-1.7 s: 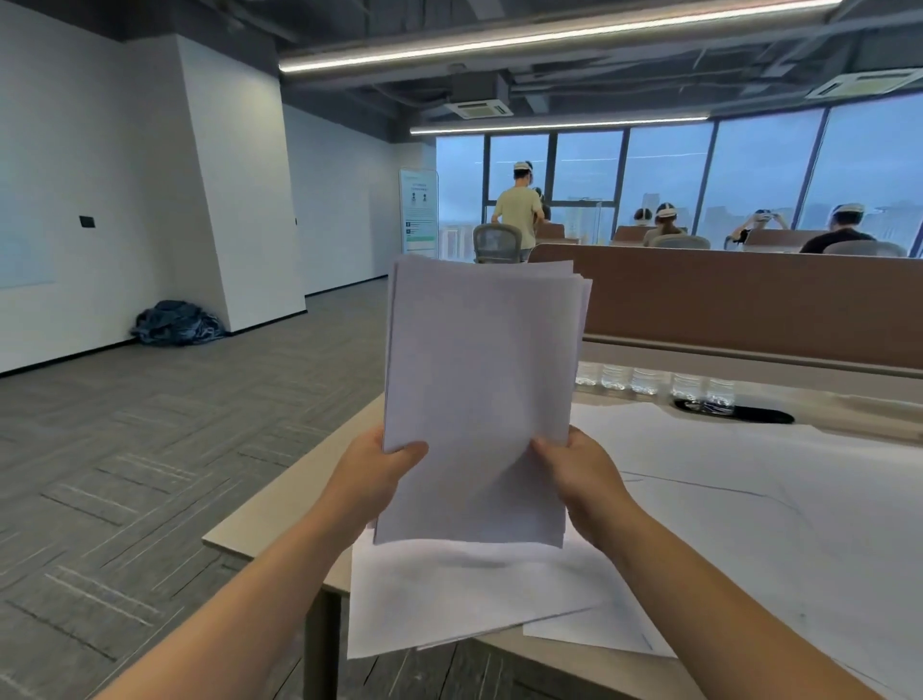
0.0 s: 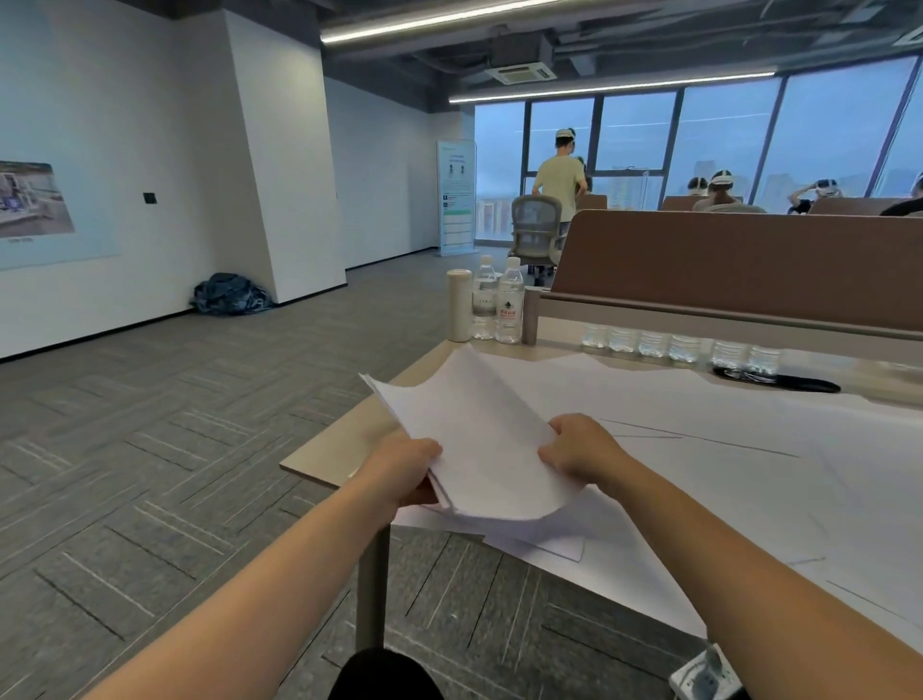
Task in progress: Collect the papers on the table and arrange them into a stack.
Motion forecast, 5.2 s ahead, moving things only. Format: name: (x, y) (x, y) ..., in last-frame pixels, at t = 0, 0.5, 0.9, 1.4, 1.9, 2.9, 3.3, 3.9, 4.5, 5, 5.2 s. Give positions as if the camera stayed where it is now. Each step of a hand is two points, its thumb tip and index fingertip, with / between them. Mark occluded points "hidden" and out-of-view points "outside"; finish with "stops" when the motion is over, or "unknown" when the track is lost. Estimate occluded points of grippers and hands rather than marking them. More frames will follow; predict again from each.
stack of white papers: (476, 436) (477, 481) (476, 475) (486, 476) (482, 489) (492, 464) (486, 477) (496, 463) (458, 438) (464, 474) (469, 472)
left hand: (438, 452)/(440, 448) (408, 456)/(408, 466) (409, 444)/(404, 444) (425, 443)/(424, 449) (420, 481)/(427, 478) (387, 448)/(397, 441) (368, 440)/(368, 437) (446, 442)/(442, 449) (405, 447)/(407, 429) (420, 456)/(427, 444) (422, 446)/(426, 440)
right hand: (549, 450)/(545, 451) (555, 460)/(550, 457) (553, 460)/(549, 461) (565, 464)/(559, 469) (553, 477)/(555, 480) (584, 446)/(575, 453) (576, 452)/(569, 460) (569, 456)/(569, 463) (531, 442)/(559, 465) (519, 448)/(541, 439) (522, 445)/(542, 435)

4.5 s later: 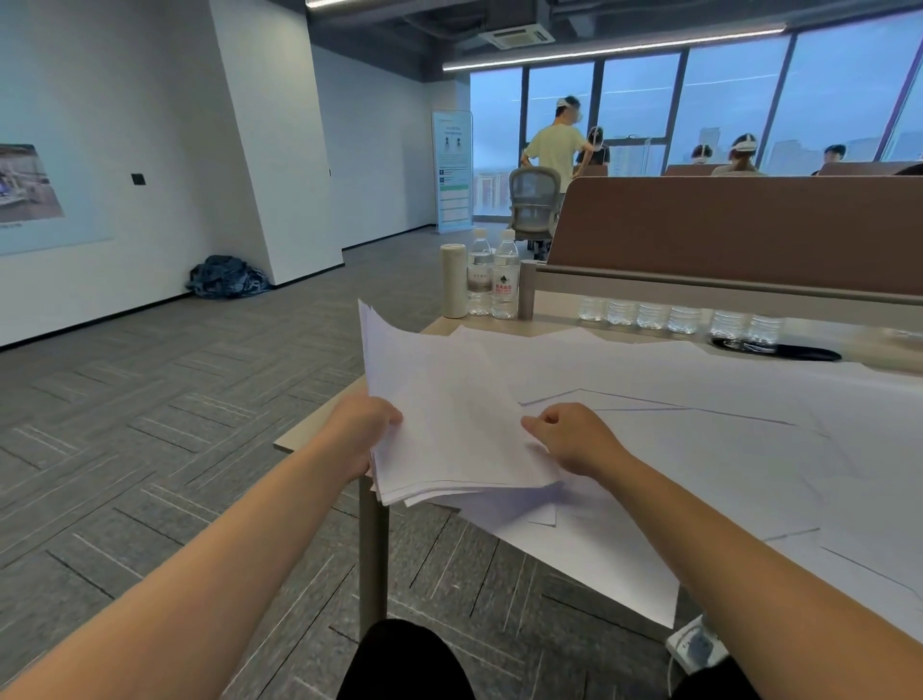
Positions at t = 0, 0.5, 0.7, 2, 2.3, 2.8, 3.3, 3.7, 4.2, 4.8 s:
stack of white papers: (450, 413) (457, 448) (462, 446) (488, 458) (496, 456) (501, 450) (496, 458) (508, 460) (498, 458) (484, 456)
left hand: (396, 423)/(399, 405) (412, 431)/(420, 419) (414, 422)/(419, 415) (438, 433)/(441, 418) (446, 431)/(449, 419) (444, 422)/(445, 410) (437, 430)/(445, 417) (443, 420)/(443, 413) (438, 424)/(441, 413) (427, 425)/(424, 417)
right hand: (524, 415)/(552, 437) (512, 421)/(535, 411) (515, 418)/(536, 408) (548, 415)/(581, 430) (558, 420)/(584, 439) (572, 433)/(604, 464) (547, 454)/(580, 472) (554, 457)/(590, 473) (545, 455)/(577, 477) (537, 442)/(561, 451)

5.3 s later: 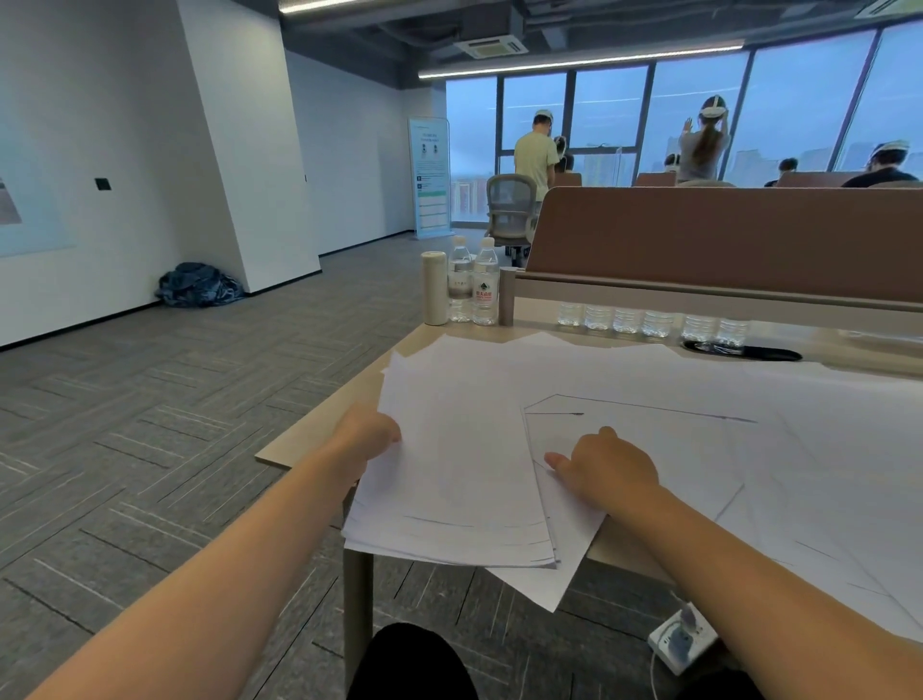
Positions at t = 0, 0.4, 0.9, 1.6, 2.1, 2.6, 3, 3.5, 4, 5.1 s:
stack of white papers: (456, 462) (453, 467) (426, 412) (444, 348) (473, 320) (485, 304) (478, 331) (482, 348) (476, 349) (486, 368)
left hand: (395, 437)/(379, 425) (393, 442)/(398, 419) (365, 391)/(369, 370) (366, 336)/(375, 304) (423, 307)/(440, 267) (412, 313)/(426, 296) (426, 338)/(430, 322) (438, 311)/(440, 301) (439, 321)/(432, 314) (426, 366)/(426, 379)
right hand: (548, 448)/(581, 463) (504, 452)/(527, 445) (488, 402)/(498, 431) (508, 335)/(497, 328) (524, 345)/(508, 348) (543, 312)/(552, 302) (528, 339)/(528, 338) (532, 317)/(523, 318) (521, 336)/(516, 337) (532, 377)/(528, 368)

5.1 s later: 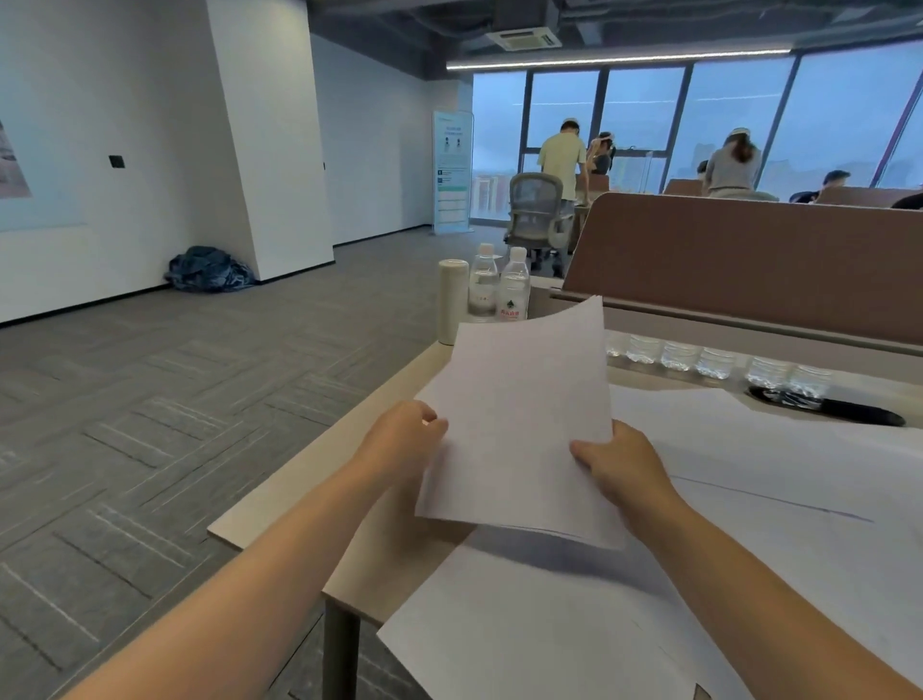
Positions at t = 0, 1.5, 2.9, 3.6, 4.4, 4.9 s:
stack of white papers: (516, 426) (436, 463) (426, 478) (420, 489) (421, 441) (461, 436)
loose white paper sheet: hidden (544, 420) (529, 447) (530, 450) (548, 442) (576, 432)
left hand: (438, 417)/(437, 434) (365, 453)/(361, 469) (363, 481)/(373, 448) (347, 477)/(355, 470) (364, 457)/(375, 406) (386, 451)/(409, 396)
right hand: (576, 444)/(571, 429) (492, 480)/(496, 473) (547, 457)/(557, 459) (569, 498)/(557, 491) (545, 448)/(539, 448) (526, 454)/(514, 450)

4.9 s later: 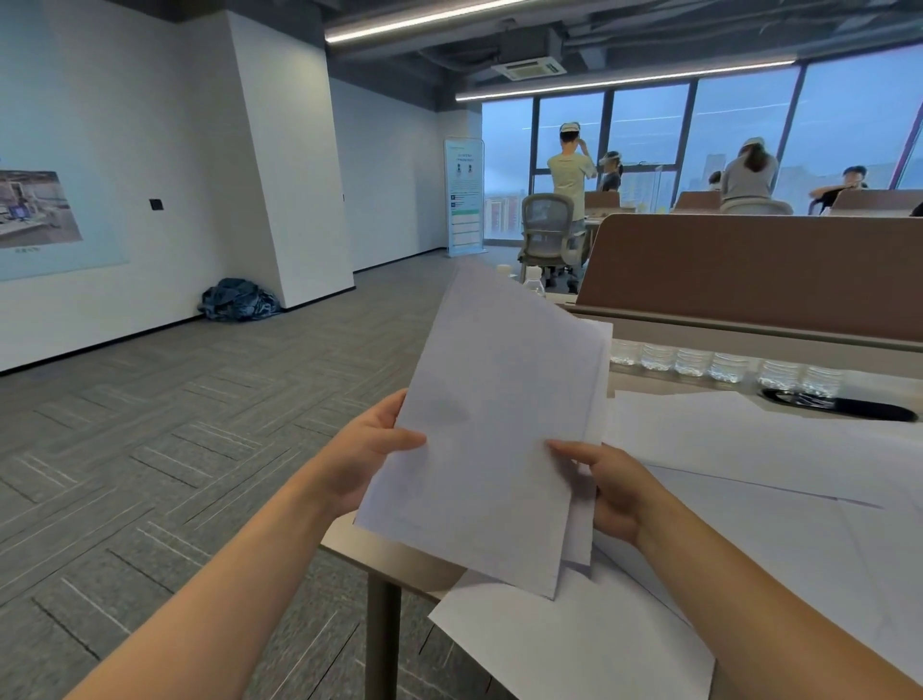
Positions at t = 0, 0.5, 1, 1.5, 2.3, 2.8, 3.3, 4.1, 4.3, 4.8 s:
stack of white papers: (490, 433) (487, 505) (474, 507) (484, 428) (530, 393) (521, 409) (522, 411) (522, 398) (513, 388) (445, 446)
loose white paper sheet: (591, 426) (587, 491) (581, 519) (594, 460) hidden hidden hidden hidden hidden hidden
left hand: (428, 445)/(445, 399) (412, 476)/(435, 447) (411, 484)/(418, 468) (417, 406)/(426, 365) (461, 361)/(465, 360) (459, 352)/(462, 348) (485, 387)/(482, 375) (497, 438)/(491, 418) (483, 436)/(484, 421) (358, 461)/(367, 461)
right hand: (548, 449)/(538, 447) (554, 489)/(547, 491) (544, 491)/(530, 481) (551, 407)/(554, 396) (616, 373)/(595, 375) (593, 375)/(583, 378) (580, 400)/(571, 398) (565, 439)/(565, 440) (567, 425)/(565, 433) (500, 457)/(491, 451)

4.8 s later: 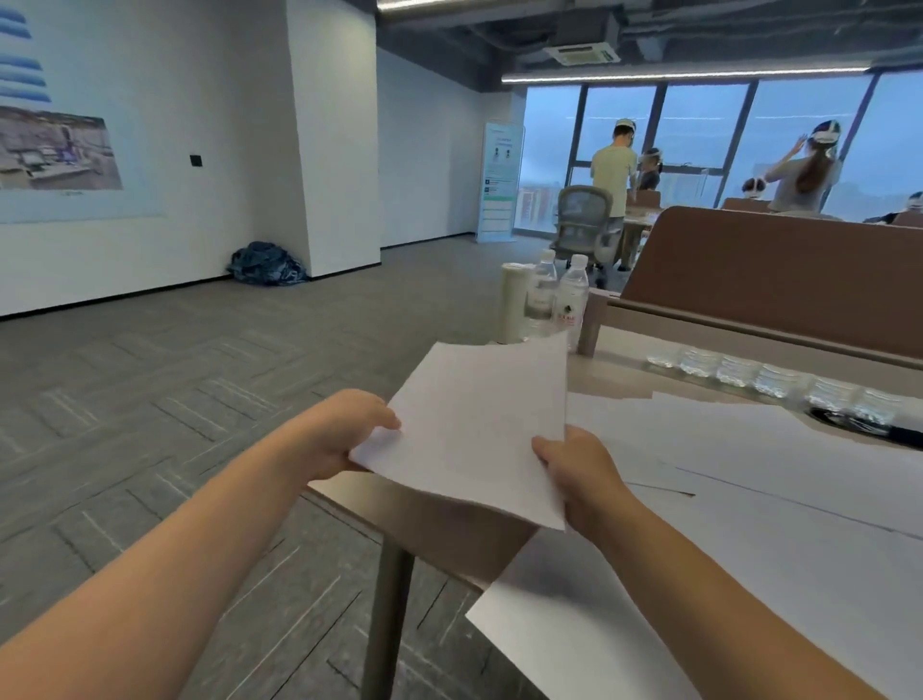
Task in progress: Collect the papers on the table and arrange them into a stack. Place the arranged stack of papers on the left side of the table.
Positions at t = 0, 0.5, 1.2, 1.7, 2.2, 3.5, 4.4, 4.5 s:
stack of white papers: (476, 426) (438, 455) (437, 464) (415, 452) stops
small bunch of white sheets: (584, 628) (584, 628) (584, 628) (584, 628) (627, 621) (669, 598) (640, 491) (629, 486)
left hand: (393, 430)/(401, 431) (349, 439)/(359, 425) (392, 420)/(394, 405) (606, 492)/(609, 498) (666, 526)/(666, 532) (646, 532)/(645, 521) (601, 474)/(625, 460) (588, 462)/(609, 452)
right hand: (538, 443)/(530, 436) (496, 467)/(495, 477) (495, 466)/(504, 481) (712, 516)/(712, 533) (792, 584)/(844, 623) (755, 592)/(761, 572) (745, 474)/(748, 495) (717, 463)/(724, 471)

